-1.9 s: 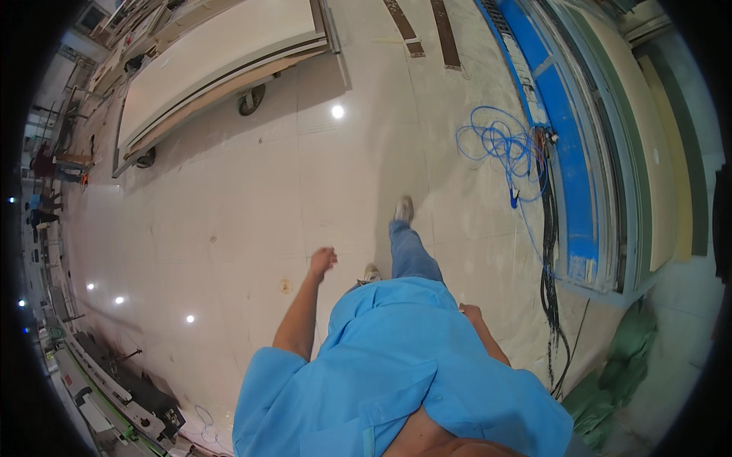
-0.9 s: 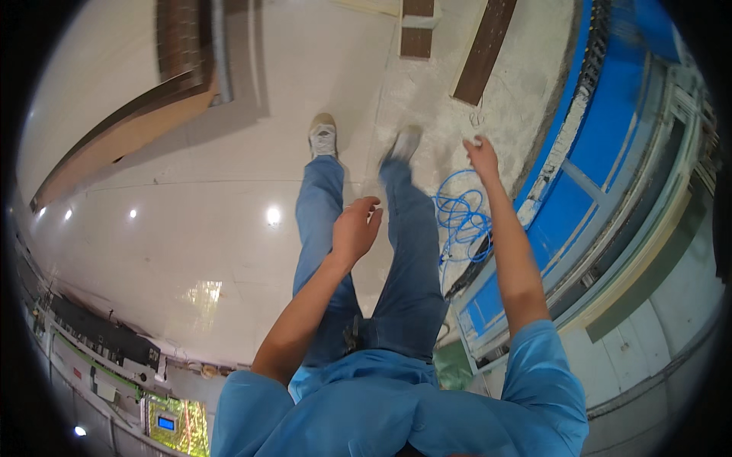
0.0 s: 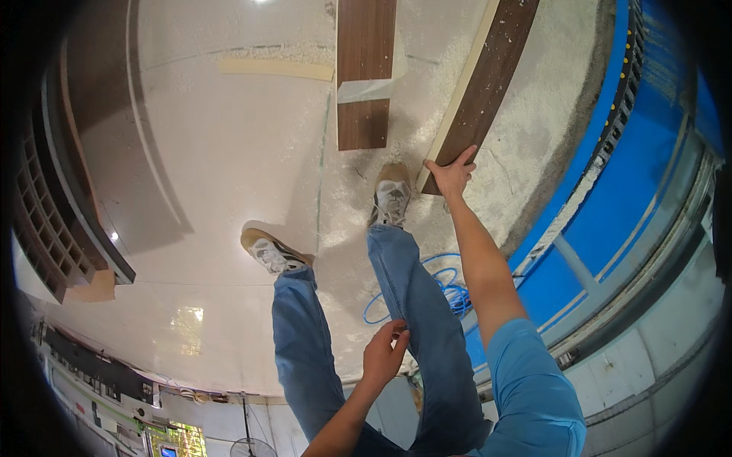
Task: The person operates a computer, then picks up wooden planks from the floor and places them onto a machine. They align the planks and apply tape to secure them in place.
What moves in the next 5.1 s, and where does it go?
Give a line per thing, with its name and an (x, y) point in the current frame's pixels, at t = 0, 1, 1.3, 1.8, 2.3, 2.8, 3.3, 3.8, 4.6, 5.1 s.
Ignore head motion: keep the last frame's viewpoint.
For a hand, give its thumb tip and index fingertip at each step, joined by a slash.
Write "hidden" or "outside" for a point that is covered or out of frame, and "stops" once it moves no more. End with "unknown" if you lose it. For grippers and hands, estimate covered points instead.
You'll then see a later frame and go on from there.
left hand: (407, 332)/(402, 323) (216, 370)/(231, 333) (94, 240)/(128, 236) unknown
right hand: (427, 164)/(478, 147) (532, 209)/(525, 204) (644, 186)/(626, 186) (583, 36)/(568, 47) unknown

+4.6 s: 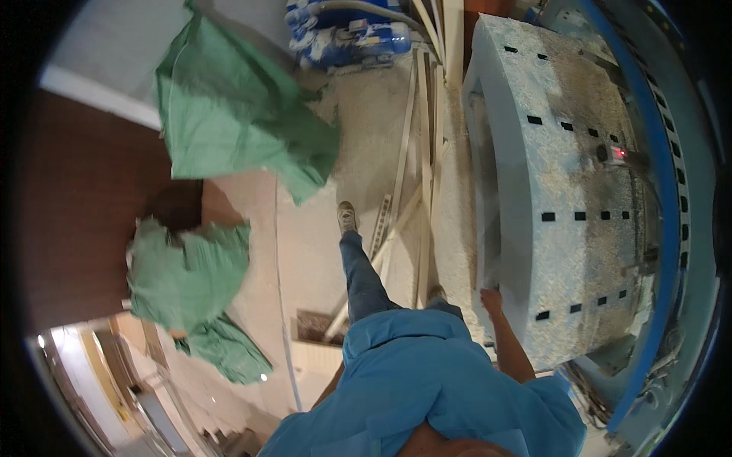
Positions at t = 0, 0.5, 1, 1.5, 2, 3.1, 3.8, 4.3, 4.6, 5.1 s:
long brown wooden plank with holes: (476, 371) (476, 371) (476, 371) (476, 371) (476, 371) (476, 371) (476, 371) (476, 371) (447, 413) (459, 446)
left hand: (348, 329)/(362, 332) (264, 56)/(282, 55) (148, 34)/(141, 79) (162, 220)/(175, 230) (338, 260)/(334, 255) (382, 416)/(381, 411) (358, 441)/(361, 439) (340, 443)/(345, 442) (346, 436)/(349, 434) (379, 451)/(376, 442)
right hand: (479, 289)/(481, 291) (407, 239)/(408, 248) (390, 220)/(389, 225) (293, 282)/(288, 278) (268, 301)/(268, 296) (331, 427)/(331, 421) (354, 420)/(349, 418) (367, 425)/(363, 416) (359, 431)/(358, 422) outside/(357, 451)

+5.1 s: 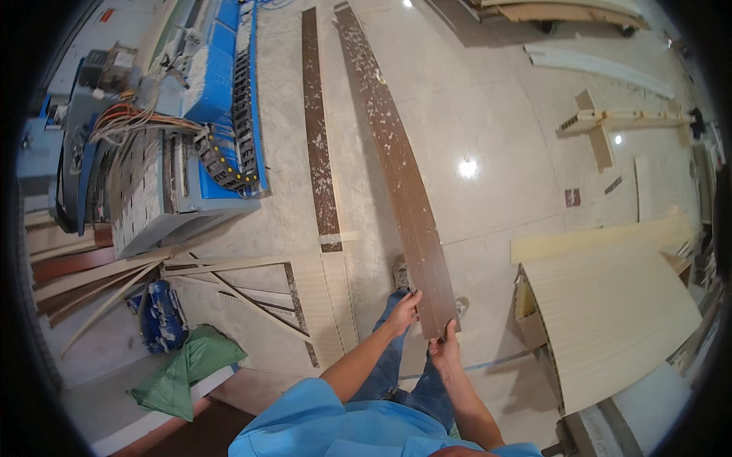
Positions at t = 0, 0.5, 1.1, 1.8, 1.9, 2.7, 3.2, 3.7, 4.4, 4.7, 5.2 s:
long brown wooden plank with holes: (391, 143) (340, 124) (279, 132) (307, 105) (307, 102) (317, 116) (314, 146) (321, 171) (324, 171) (329, 159) (322, 158)
left hand: (420, 292)/(421, 292) (368, 289)/(372, 293) (290, 292)/(272, 286) (284, 302)/(294, 312) (284, 300)/(296, 311) (292, 297)/(308, 317) (277, 268)/(299, 278) (296, 227)/(321, 246) (289, 236)/(311, 248) (307, 226)/(333, 233) (337, 262)/(291, 231)
right hand: (454, 320)/(439, 325) (403, 341)/(399, 346) (381, 263)/(386, 266) (380, 165)/(387, 171) (385, 160)/(392, 166) (329, 125)/(336, 145) (323, 158)/(326, 174) (319, 204)/(327, 219) (348, 151)/(321, 175) (352, 156)/(321, 184) (364, 126)/(356, 157)

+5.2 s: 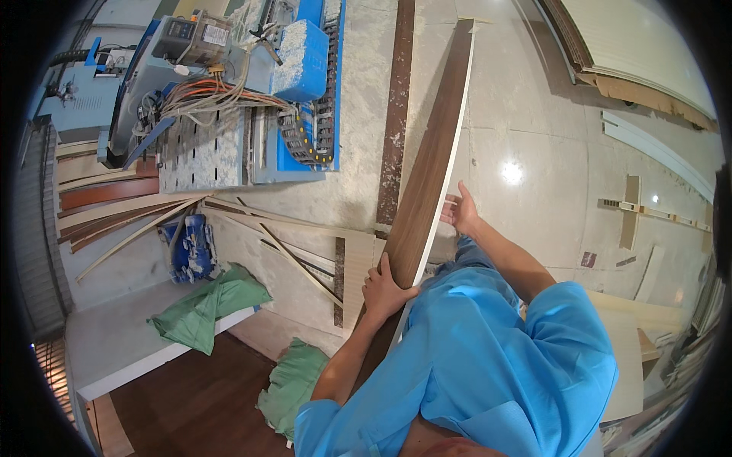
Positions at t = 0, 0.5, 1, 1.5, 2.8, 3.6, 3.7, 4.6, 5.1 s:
long brown wooden plank with holes: (421, 206) (422, 222) (427, 259) (385, 249) outside outside outside outside outside
left hand: (415, 290)/(383, 255) (419, 310)/(387, 273) (427, 315)/(398, 282) (400, 310)/(391, 297) outside outside outside outside outside
right hand: (457, 181)/(440, 197) (438, 187)/(427, 193) (449, 191)/(437, 197) (409, 198)/(391, 210) outside unknown

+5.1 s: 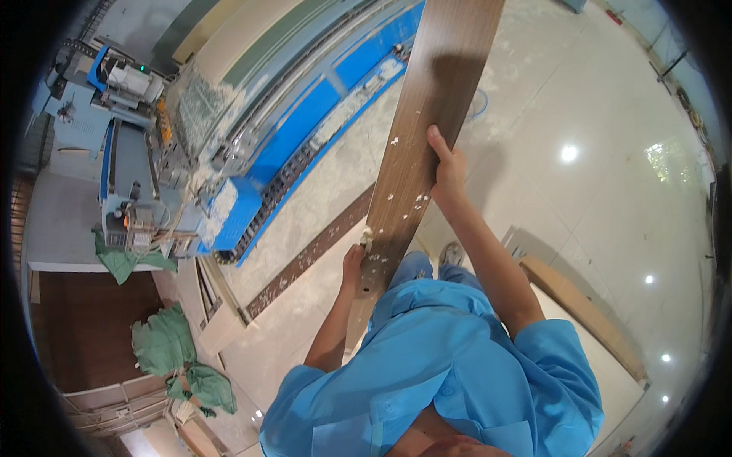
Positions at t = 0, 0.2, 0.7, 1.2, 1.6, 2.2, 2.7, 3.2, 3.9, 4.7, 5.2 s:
long brown wooden plank with holes: (414, 166) (420, 141) (434, 82) (440, 38) (439, 9) outside outside outside outside outside outside
left hand: (359, 245)/(366, 254) (365, 226)/(374, 233) (390, 132)/(389, 154) (430, 14)/(423, 38) outside outside outside (322, 4)/(321, 9) (321, 20)/(320, 24) (313, 19)/(311, 24) (313, 25)/(310, 32)
right hand: (431, 129)/(425, 132) (442, 95)/(432, 101) (448, 49)/(440, 60) outside outside outside outside outside outside outside outside

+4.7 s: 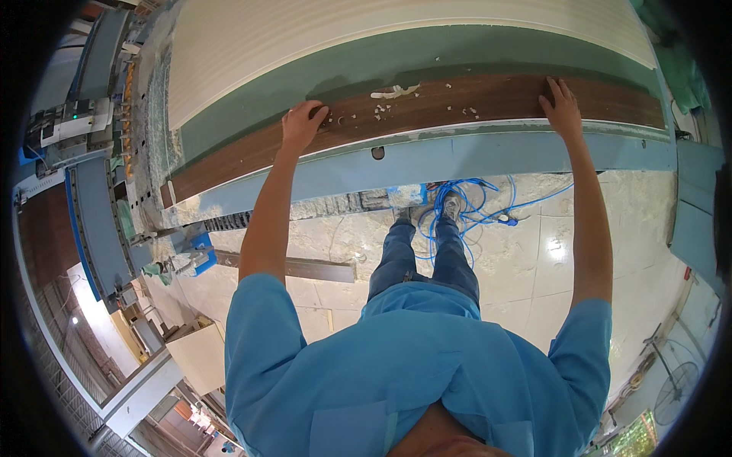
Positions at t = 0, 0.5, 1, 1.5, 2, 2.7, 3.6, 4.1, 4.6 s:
long brown wooden plank with holes: (429, 103) (427, 117) (426, 153) (437, 152) (443, 111) (424, 107) (444, 109) (437, 109) (441, 114)
left hand: (327, 107)/(322, 105) (317, 127)/(309, 130) (320, 180)/(310, 179) (320, 173)/(312, 171) (326, 115)/(320, 121) (316, 109)/(310, 118) (308, 111)/(299, 122) (323, 111)/(317, 119) (345, 100)/(335, 113)
right hand: (542, 96)/(549, 77) (536, 92)/(552, 84) (575, 113)/(573, 122) (582, 114)/(581, 126) (549, 64)/(556, 75) (534, 64)/(541, 77) (525, 71)/(532, 86) (539, 75)/(549, 88) (557, 75)/(566, 86)

